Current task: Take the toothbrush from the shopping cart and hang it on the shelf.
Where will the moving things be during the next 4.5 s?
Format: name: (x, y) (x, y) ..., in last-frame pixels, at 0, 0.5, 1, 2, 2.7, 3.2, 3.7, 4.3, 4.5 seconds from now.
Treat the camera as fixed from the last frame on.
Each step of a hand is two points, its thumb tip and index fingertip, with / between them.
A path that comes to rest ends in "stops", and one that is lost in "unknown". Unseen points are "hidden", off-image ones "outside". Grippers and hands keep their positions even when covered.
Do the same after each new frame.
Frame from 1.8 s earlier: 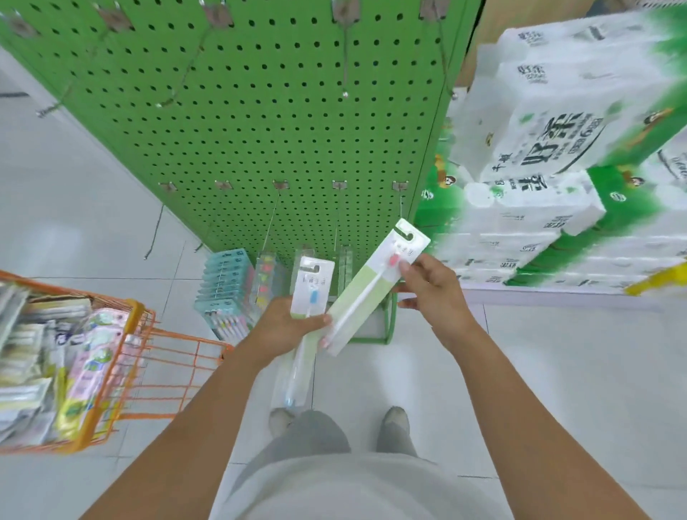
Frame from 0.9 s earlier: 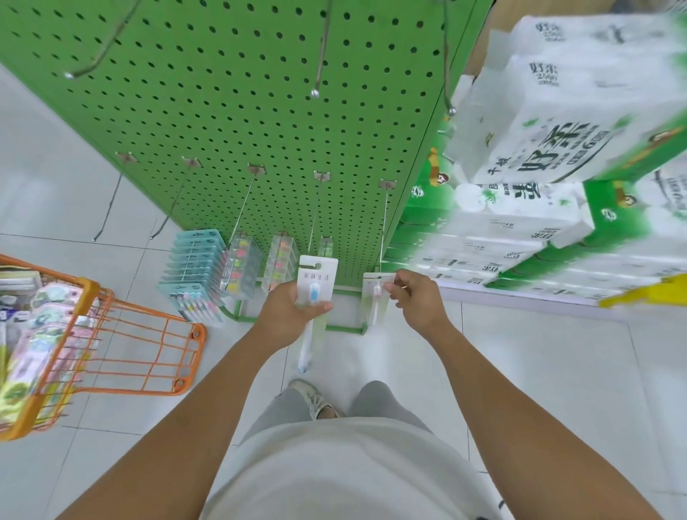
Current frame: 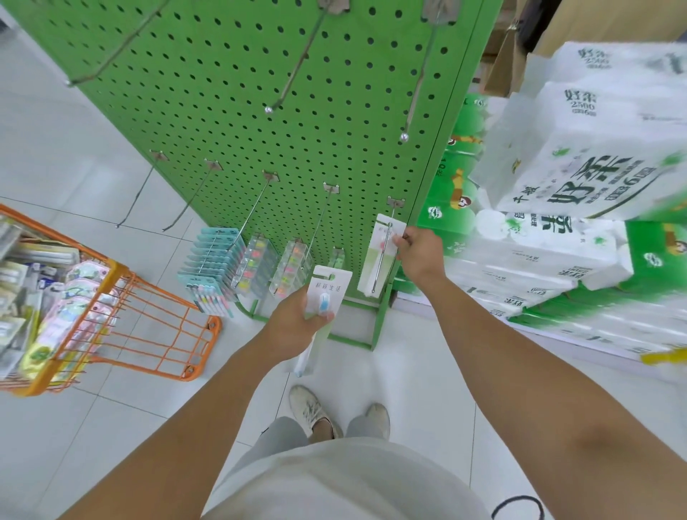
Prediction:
orange shopping cart: (54, 306) (54, 306) (54, 306) (54, 306) (54, 306) (54, 306) outside outside (17, 385)
pink toothbrush in white-green pack: (381, 255) (383, 240) (383, 240) (383, 240) hidden hidden hidden hidden hidden
blue toothbrush in white-green pack: (319, 319) (335, 312) (356, 325) (390, 238) (369, 238) hidden hidden hidden hidden
left hand: (331, 310)/(332, 294) (346, 310)/(343, 290) (360, 336)/(352, 310) (301, 334)/(295, 321) (255, 349)/(249, 341) (1, 390)/outside (29, 387)/(34, 400) (67, 457)/(77, 458) (91, 487)/(105, 487)
right hand: (397, 238)/(403, 253) (398, 252)/(399, 249) (383, 303)/(381, 302) (404, 213)/(413, 234) (341, 253)/(342, 260) (29, 368)/(27, 345) (68, 357)/(75, 347) (143, 383)/(123, 363) (172, 406)/(151, 386)

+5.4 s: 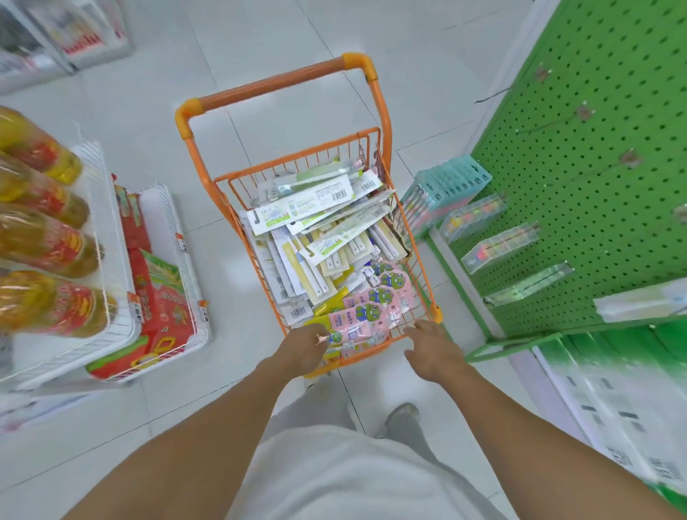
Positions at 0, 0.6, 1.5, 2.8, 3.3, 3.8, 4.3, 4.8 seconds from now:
green toothbrush in white-green pack: hidden (341, 224) (455, 292) (595, 324) (628, 342) (606, 342) (623, 343) outside
pink toothbrush in white-green pack: (346, 233) (354, 232) (512, 299) outside outside outside outside hidden
left hand: (327, 340)/(327, 335) (294, 251)/(307, 237) (497, 238)/(492, 258) (636, 292)/(636, 307) (661, 317)/(654, 324) (623, 312)/(620, 315) (598, 297)/(586, 308) (613, 295)/(607, 306)
right hand: (408, 348)/(405, 325) (329, 274)/(325, 250) (553, 276)/(555, 266) outside/(684, 321) (673, 329)/(675, 326) (648, 338)/(642, 339) (645, 332)/(640, 338) outside

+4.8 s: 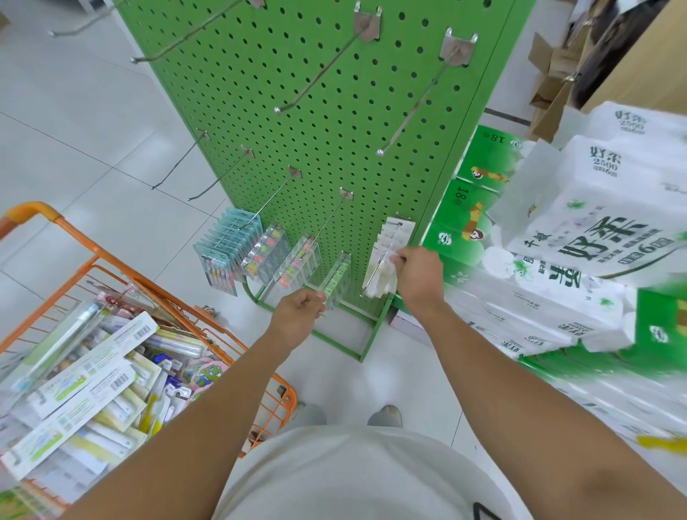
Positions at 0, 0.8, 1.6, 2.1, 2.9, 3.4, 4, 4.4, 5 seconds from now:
gray toothbrush in white-green pack: (94, 363) (94, 363) (88, 381) (103, 372) (337, 321) (348, 325) (353, 336) (381, 288) (372, 271)
blue toothbrush in white-green pack: (70, 418) (70, 418) (67, 422) outside (234, 316) (323, 337) (306, 344) (318, 327) (344, 331)
left hand: (321, 291)/(325, 301) (135, 398)/(121, 403) (24, 466)/(3, 440) outside (214, 299)/(212, 297) (328, 303)/(332, 301) (312, 312)/(310, 307) (321, 299)/(316, 310) (349, 302)/(351, 302)
right hand: (397, 257)/(400, 274) (203, 404)/(200, 385) (146, 357)/(108, 349) (134, 358)/(132, 360) (343, 319)/(337, 322) (355, 306)/(349, 315) (365, 327)/(359, 311) (390, 283)/(402, 298) (362, 305)/(361, 300)

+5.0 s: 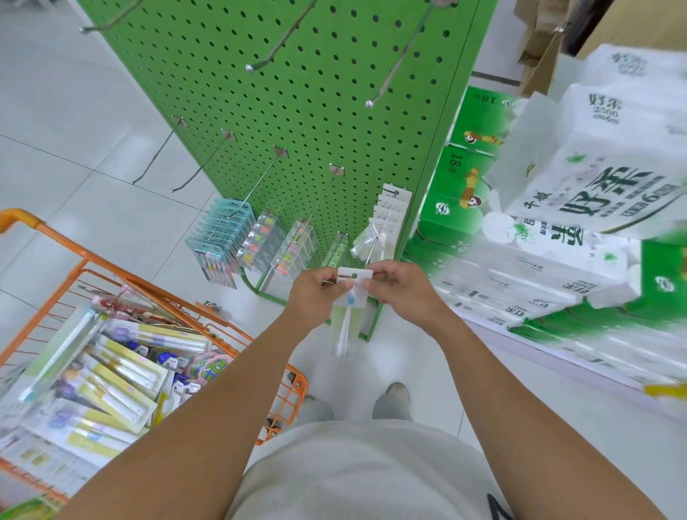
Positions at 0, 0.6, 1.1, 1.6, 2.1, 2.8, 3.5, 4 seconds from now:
blue toothbrush in white-green pack: (348, 311) (356, 301) (375, 266) (355, 264) hidden hidden hidden hidden
green toothbrush in white-green pack: (66, 357) (66, 357) (66, 357) (66, 357) (66, 357) (32, 368) (280, 336) (376, 322)
blue toothbrush in white-green pack: (52, 362) (52, 362) (52, 362) (52, 362) (52, 362) outside (236, 357) (332, 354)
left hand: (350, 280)/(353, 280) (338, 290)/(333, 282) (334, 285)/(332, 282) (264, 322)/(263, 321) (15, 430)/outside outside (218, 313)/(219, 327) (336, 306)/(334, 316)
right hand: (364, 282)/(362, 277) (370, 277)/(375, 288) (387, 245)/(397, 263) (347, 271)/(349, 264) (82, 382)/(69, 355) (76, 360)/(59, 370) (281, 324)/(275, 306) (381, 307)/(388, 323)

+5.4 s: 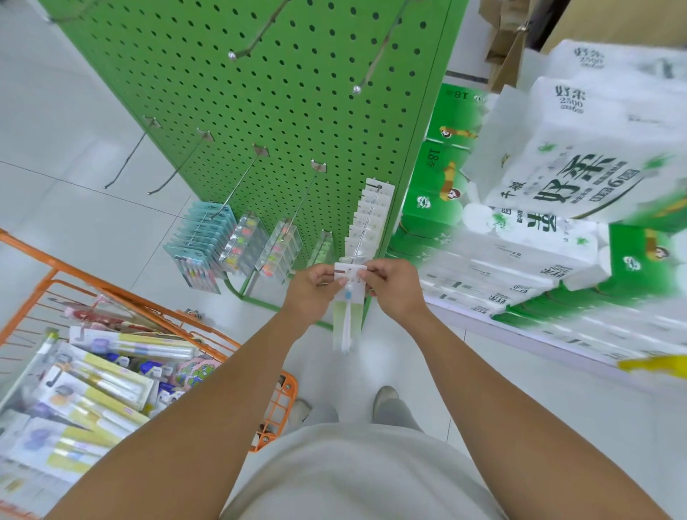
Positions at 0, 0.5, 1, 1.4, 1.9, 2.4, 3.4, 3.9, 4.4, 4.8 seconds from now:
blue toothbrush in white-green pack: (348, 306) (353, 283) (349, 282) (349, 282) hidden hidden hidden hidden hidden hidden
green toothbrush in white-green pack: (27, 370) (27, 370) (27, 370) (27, 370) (27, 370) (18, 405) (45, 308) (96, 378) (129, 385) (256, 340)
purple twin toothbrushes in yellow pack: (59, 448) (59, 448) (59, 448) (59, 448) (59, 448) (59, 448) (59, 448) (11, 471) outside (208, 395)
left hand: (344, 280)/(345, 273) (334, 276)/(342, 256) (311, 291)/(313, 275) (158, 357)/(155, 354) outside outside (25, 420)/(3, 427) (12, 456)/outside outside (221, 361)/(218, 351)
right hand: (362, 271)/(358, 276) (361, 257)/(364, 271) (366, 269)/(375, 263) (198, 367)/(201, 351) (14, 452)/(24, 418) (8, 404)/outside (26, 343)/(40, 350) (86, 394)/(65, 401) (118, 401)/(112, 394) (250, 362)/(245, 351)

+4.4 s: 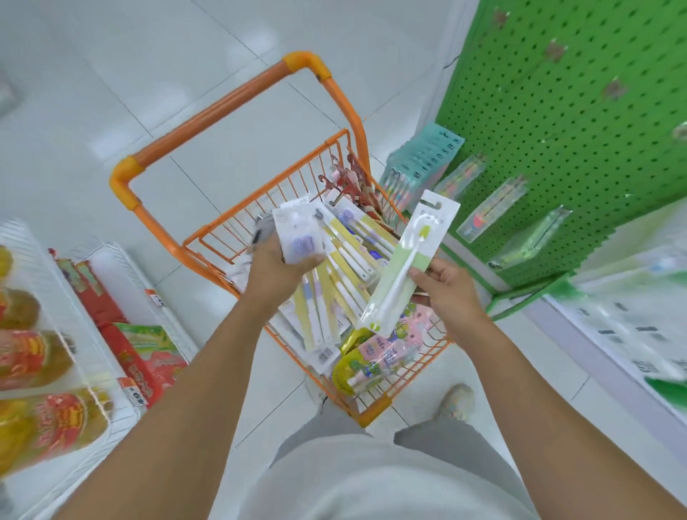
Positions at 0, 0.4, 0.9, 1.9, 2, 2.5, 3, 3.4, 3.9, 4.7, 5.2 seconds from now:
green toothbrush in white-green pack: (408, 264) (567, 282) (656, 293) (648, 279) (645, 279) (645, 279) (645, 279) (645, 279) (645, 279) hidden hidden
purple twin toothbrushes in yellow pack: (307, 273) (499, 307) (553, 293) (534, 270) (534, 268) (525, 258) (514, 245) (599, 175) (607, 178) stops
single purple toothbrush in yellow pack: hidden (312, 258) (312, 258) (312, 258) (312, 258) (312, 258) (312, 258) (312, 258) (312, 258) (293, 244) (365, 208)
orange and black twin toothbrush pack: (343, 281) (343, 281) (343, 281) (343, 281) (343, 281) (343, 281) (343, 281) (343, 281) (343, 281) (334, 278) (429, 218)
left hand: (320, 254)/(307, 234) (546, 285)/(538, 275) (632, 291)/(619, 278) (613, 265)/(605, 250) (615, 261)/(607, 247) (621, 252)/(597, 228) (575, 226)/(564, 212) (572, 212)/(568, 206) (457, 265)/(451, 267) (320, 276)/(311, 287) (368, 239)/(372, 240)
right hand: (411, 273)/(404, 264) (568, 300)/(569, 287) outside (684, 271)/outside outside (656, 207)/(652, 220) (626, 201)/(630, 215) outside (517, 270)/(515, 271) (341, 257)/(355, 260) (443, 249)/(434, 230)

